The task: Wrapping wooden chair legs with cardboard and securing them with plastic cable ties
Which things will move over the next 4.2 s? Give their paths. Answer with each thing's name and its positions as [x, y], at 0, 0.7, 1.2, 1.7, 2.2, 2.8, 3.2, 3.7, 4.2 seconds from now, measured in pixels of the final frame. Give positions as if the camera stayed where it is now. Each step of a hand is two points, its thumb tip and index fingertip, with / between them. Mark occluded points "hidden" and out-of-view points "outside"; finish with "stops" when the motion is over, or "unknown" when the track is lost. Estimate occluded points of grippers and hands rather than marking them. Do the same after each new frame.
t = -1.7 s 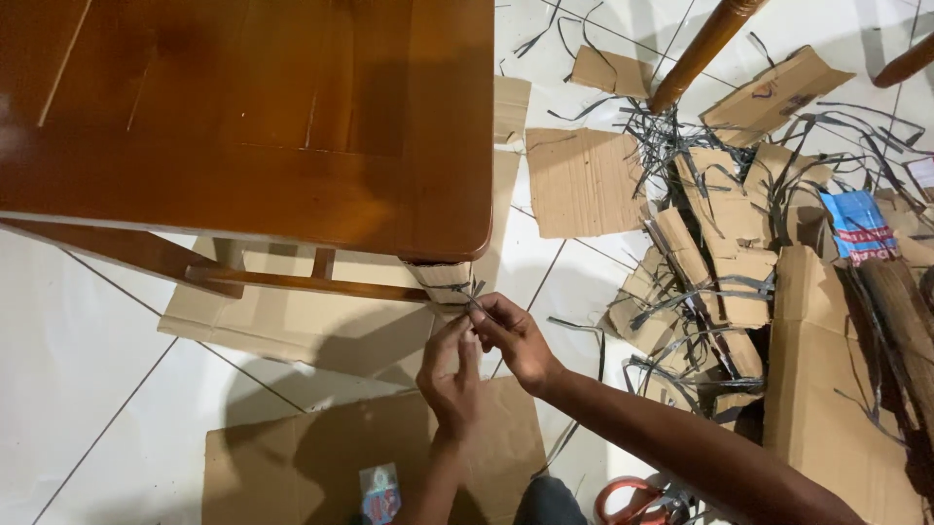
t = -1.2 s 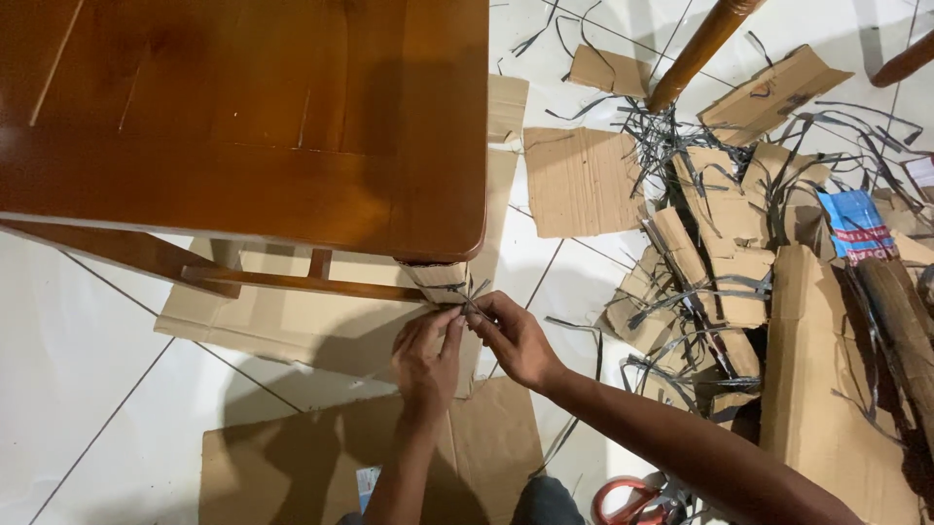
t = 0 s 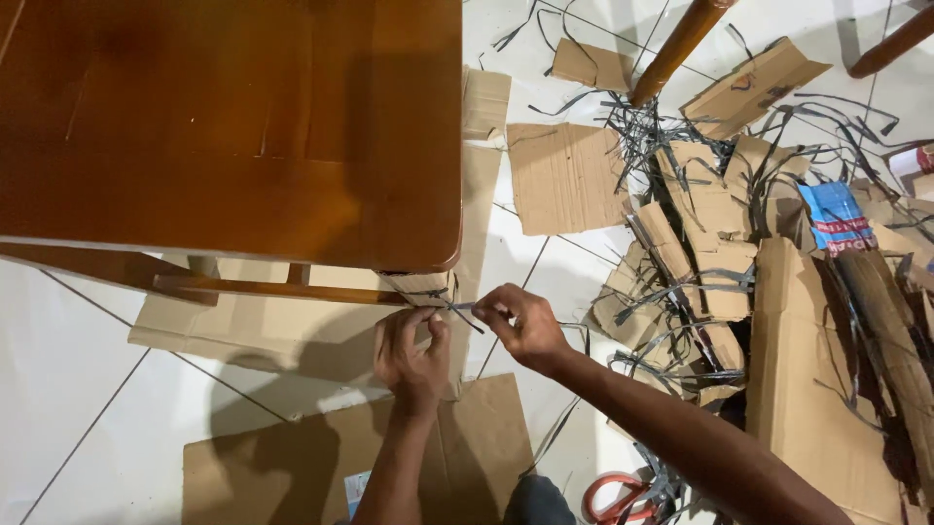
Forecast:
dark plastic tie strip: [450, 306] [455, 305] [465, 310] [462, 321] [448, 305] stops
dark plastic tie strip: [572, 405] [572, 405] [572, 405] [599, 399] [575, 373] [499, 307] [478, 306] [438, 317] [422, 312]
left hand: [432, 315]/[433, 310] [439, 304]/[436, 309] [438, 315]/[434, 314] [511, 345]/[508, 344] [555, 379]/[553, 375] [485, 345]/[482, 341] [447, 323]/[446, 321] [449, 326]/[428, 322] [446, 321]/[414, 308]
right hand: [478, 310]/[479, 305] [472, 343]/[492, 356] [486, 378]/[503, 391] [593, 408]/[578, 389] [557, 383]/[558, 382] [546, 297]/[533, 285] [527, 296]/[514, 288] [460, 336]/[462, 284] [432, 327]/[443, 315]

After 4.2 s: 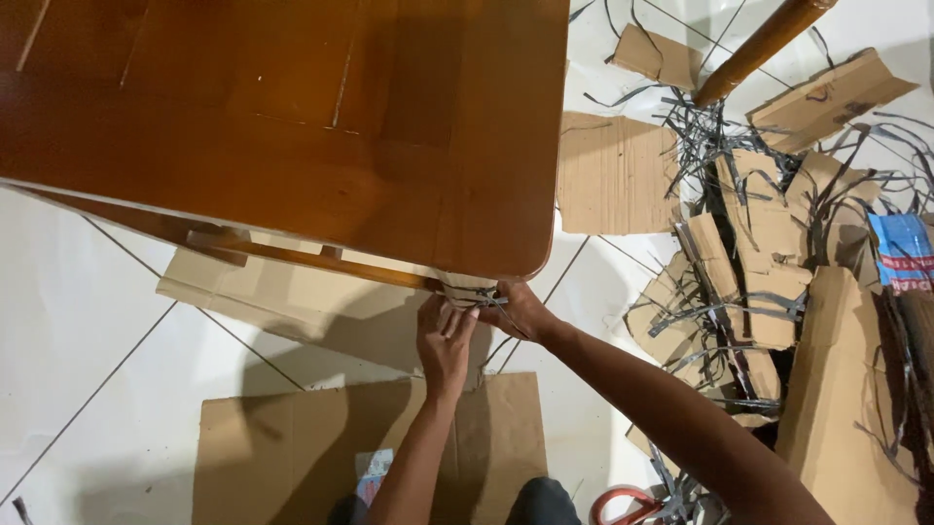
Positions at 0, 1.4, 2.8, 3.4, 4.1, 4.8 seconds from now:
dark plastic tie strip: [474, 309] [476, 319] [486, 335] [490, 355] [489, 338] [495, 333]
left hand: [475, 310]/[442, 293] [477, 314]/[454, 289] [478, 315]/[482, 313] [492, 325]/[494, 332] [479, 338]/[482, 333] [481, 338]/[478, 335]
right hand: [461, 316]/[472, 304] [476, 313]/[484, 282] [494, 348]/[496, 355] [496, 361]/[501, 366] [480, 323]/[481, 325] [494, 318]/[498, 321]

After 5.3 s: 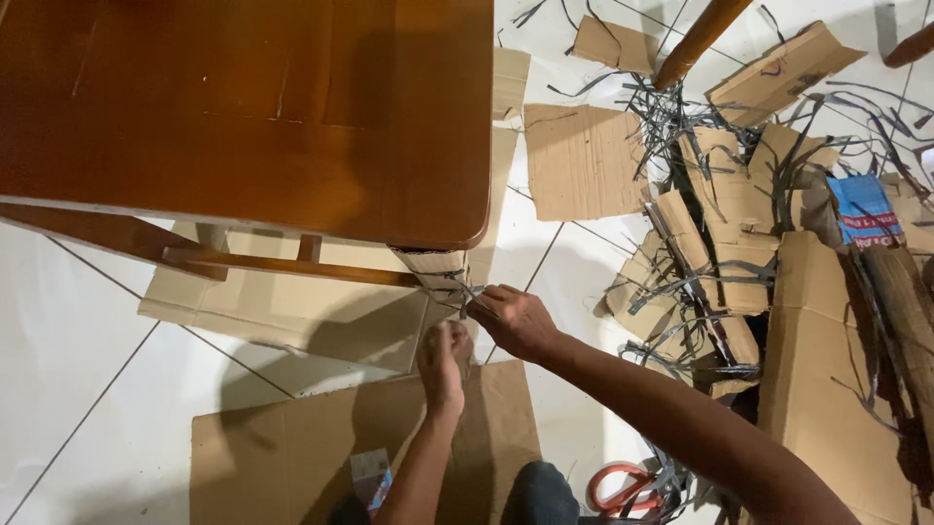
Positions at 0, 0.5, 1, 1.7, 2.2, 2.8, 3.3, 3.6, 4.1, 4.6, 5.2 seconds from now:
left hand: [448, 320]/[464, 335] [460, 322]/[458, 315] [474, 327]/[471, 307] [461, 325]/[456, 323] [440, 321]/[443, 323] [427, 304]/[426, 312] [443, 318]/[449, 323] [436, 312]/[436, 323] [446, 306]/[442, 320] [452, 320]/[454, 330] [370, 335]/[367, 334]
right hand: [473, 310]/[481, 316] [471, 305]/[476, 307] [476, 314]/[480, 317] [479, 309]/[478, 315] [490, 312]/[494, 314] [492, 279]/[491, 288] [486, 284]/[482, 300] [480, 281]/[487, 302] [481, 287]/[478, 295] [485, 319]/[474, 317] [495, 305]/[479, 308]

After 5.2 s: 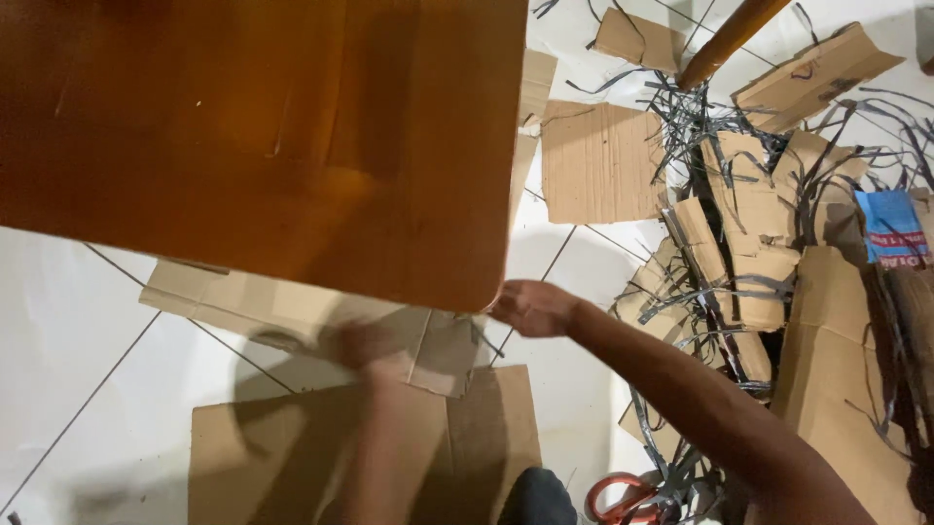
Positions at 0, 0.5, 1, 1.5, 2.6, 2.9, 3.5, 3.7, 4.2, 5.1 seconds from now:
left hand: [370, 330]/[367, 328] [482, 339]/[462, 319] [474, 315]/[462, 313] [474, 318]/[467, 318] [456, 324]/[455, 333] [465, 337]/[465, 341] [444, 323]/[459, 324] [458, 315]/[464, 319] [466, 312]/[463, 317] [466, 323]/[470, 321]
right hand: [498, 310]/[481, 311] [498, 318]/[501, 317] [486, 316]/[500, 320] [478, 318]/[493, 328] [489, 301]/[492, 299] [487, 314]/[489, 316] [477, 322]/[483, 327] [477, 323]/[485, 330] [476, 321]/[483, 329] [479, 318]/[478, 324]

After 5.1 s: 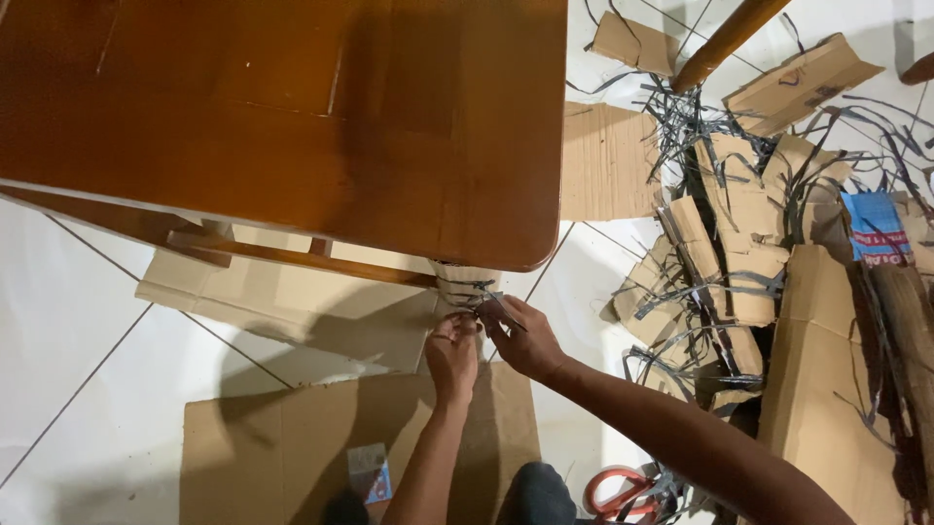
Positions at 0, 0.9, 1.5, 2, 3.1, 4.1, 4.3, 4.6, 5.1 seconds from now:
wooden chair: [286, 125] [286, 125] [286, 125] [286, 125] [254, 106] outside [278, 2] outside [274, 51]
dark plastic tie strip: [476, 316] [478, 312] [481, 312] [483, 310] [539, 220] stops
left hand: [471, 321]/[474, 319] [474, 326]/[471, 319] [467, 315]/[466, 313] [459, 311]/[460, 313] [317, 280]/[313, 267] [312, 207]/[312, 192] [326, 207]/[314, 199] [328, 221]/[306, 220] [361, 277]/[331, 287]
right hand: [485, 316]/[484, 321] [487, 316]/[487, 321] [488, 316]/[492, 322] [511, 313]/[509, 309] [454, 300]/[488, 243] [473, 176]/[480, 145] [482, 153]/[523, 133] [496, 168]/[534, 158] [507, 233]/[533, 211]

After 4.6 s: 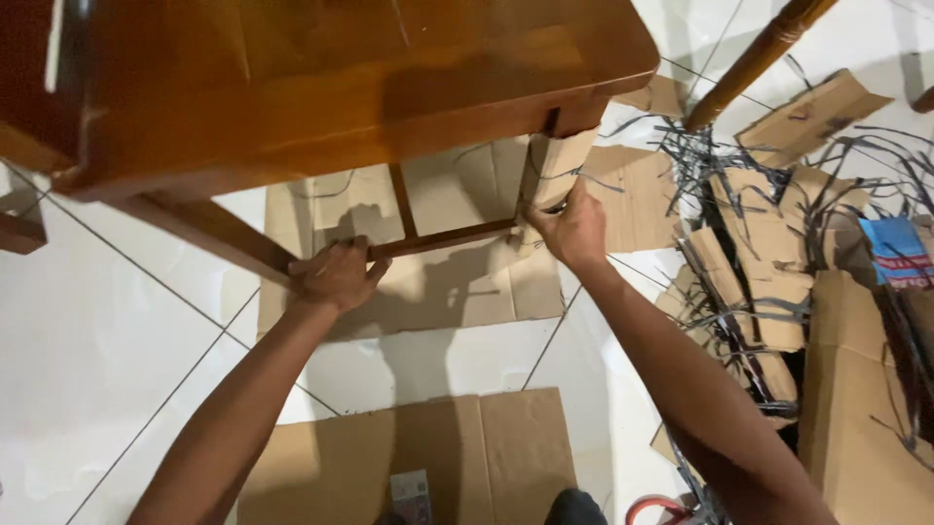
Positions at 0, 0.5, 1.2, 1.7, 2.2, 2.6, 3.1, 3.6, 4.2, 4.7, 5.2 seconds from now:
wooden chair: [350, 90] [353, 127] [567, 257] stops
long folded cardboard strip: [916, 357] [916, 357] [916, 357] [916, 357] outside outside [864, 386] [793, 369] [678, 338] [554, 345] [421, 342]
left hand: [385, 261]/[364, 260] [408, 310]/[381, 319] [602, 424]/[592, 410] [696, 501]/[686, 492] [725, 468]/[719, 464] [725, 454]/[727, 450] [712, 428]/[711, 423] [697, 393]/[692, 368] [651, 375]/[644, 355] [536, 383]/[527, 370] [445, 359]/[459, 367]
right hand: [530, 211]/[564, 201] [542, 268]/[565, 248] [672, 400]/[673, 380] outside [785, 491]/[775, 468] [821, 470]/[865, 448] [744, 450]/[773, 427] [654, 441]/[694, 417] [629, 391]/[633, 362] [546, 389]/[563, 371] [470, 350]/[476, 311]

